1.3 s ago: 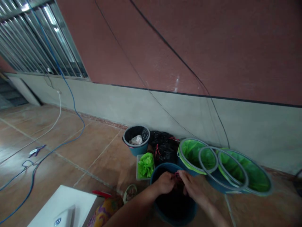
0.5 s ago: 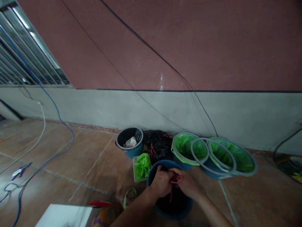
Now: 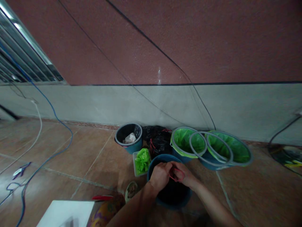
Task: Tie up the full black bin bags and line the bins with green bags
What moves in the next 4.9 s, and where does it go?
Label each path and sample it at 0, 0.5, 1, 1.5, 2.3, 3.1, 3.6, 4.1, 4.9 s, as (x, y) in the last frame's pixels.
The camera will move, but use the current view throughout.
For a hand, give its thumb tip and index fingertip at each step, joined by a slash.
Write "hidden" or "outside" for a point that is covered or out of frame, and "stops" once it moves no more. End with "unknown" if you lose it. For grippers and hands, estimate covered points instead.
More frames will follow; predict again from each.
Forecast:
black bin bag with red drawstring: (172, 187) (172, 187) (171, 184) (171, 184) (173, 183) (174, 184) (177, 179) (171, 181) (168, 178)
left hand: (169, 171)/(173, 169) (167, 167)/(170, 172) (168, 166)/(169, 173) (165, 166)/(165, 170) (167, 162)/(165, 164) (173, 171)/(171, 171) (173, 171)/(172, 174) (173, 171)/(170, 174) (168, 171)/(167, 170)
right hand: (170, 170)/(167, 171) (174, 168)/(171, 170) (177, 166)/(174, 167) (179, 166)/(176, 167) (178, 158)/(179, 163) (173, 170)/(173, 173) (178, 154)/(174, 157) (175, 172)/(169, 173) (173, 174)/(170, 175)

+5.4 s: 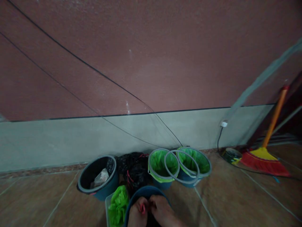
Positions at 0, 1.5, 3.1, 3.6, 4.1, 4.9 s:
black bin bag with red drawstring: (151, 220) outside outside outside outside (135, 173)
left hand: (149, 207)/(148, 212) (148, 209)/(149, 213) outside/(146, 204) (147, 209)/(152, 204) (149, 200)/(151, 193) (128, 181)/(126, 171)
right hand: (155, 208)/(148, 209) (156, 198)/(153, 204) (156, 216)/(154, 219) (155, 223)/(150, 196) (156, 198)/(149, 189) (139, 168)/(138, 159)

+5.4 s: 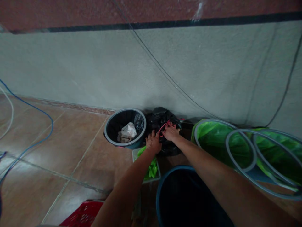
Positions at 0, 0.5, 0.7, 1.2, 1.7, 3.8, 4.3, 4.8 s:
black bin bag with red drawstring: (165, 134) (165, 133) (165, 130) (165, 127) stops
clear plastic tub of green bags: (149, 169) (149, 169) (149, 169) (137, 170) (127, 170) (127, 172) (125, 175) (125, 175)
green bin bag: (151, 166) (151, 166) (151, 166) (151, 166) (151, 166) (127, 169) (125, 166) (144, 159)
left hand: (161, 144)/(159, 132) (158, 144)/(158, 133) (147, 150)/(147, 141) unknown
right hand: (161, 131)/(164, 127) (163, 133)/(165, 131) (168, 136)/(170, 129) (208, 174)/(201, 166) (254, 173)/(245, 166) (125, 168)/(126, 164) (119, 163)/(123, 166) unknown

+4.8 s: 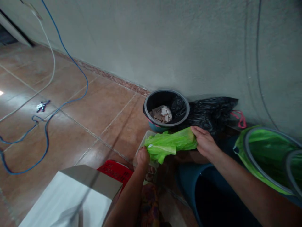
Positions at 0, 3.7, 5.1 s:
left hand: (145, 152)/(147, 151) (268, 197)/(268, 196) outside

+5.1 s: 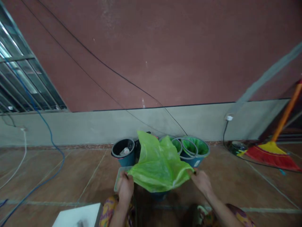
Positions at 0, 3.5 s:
green bin bag: (159, 165) (165, 182)
left hand: (128, 177)/(129, 178) (148, 176)/(149, 177)
right hand: (190, 172)/(189, 176) (153, 170)/(156, 172)

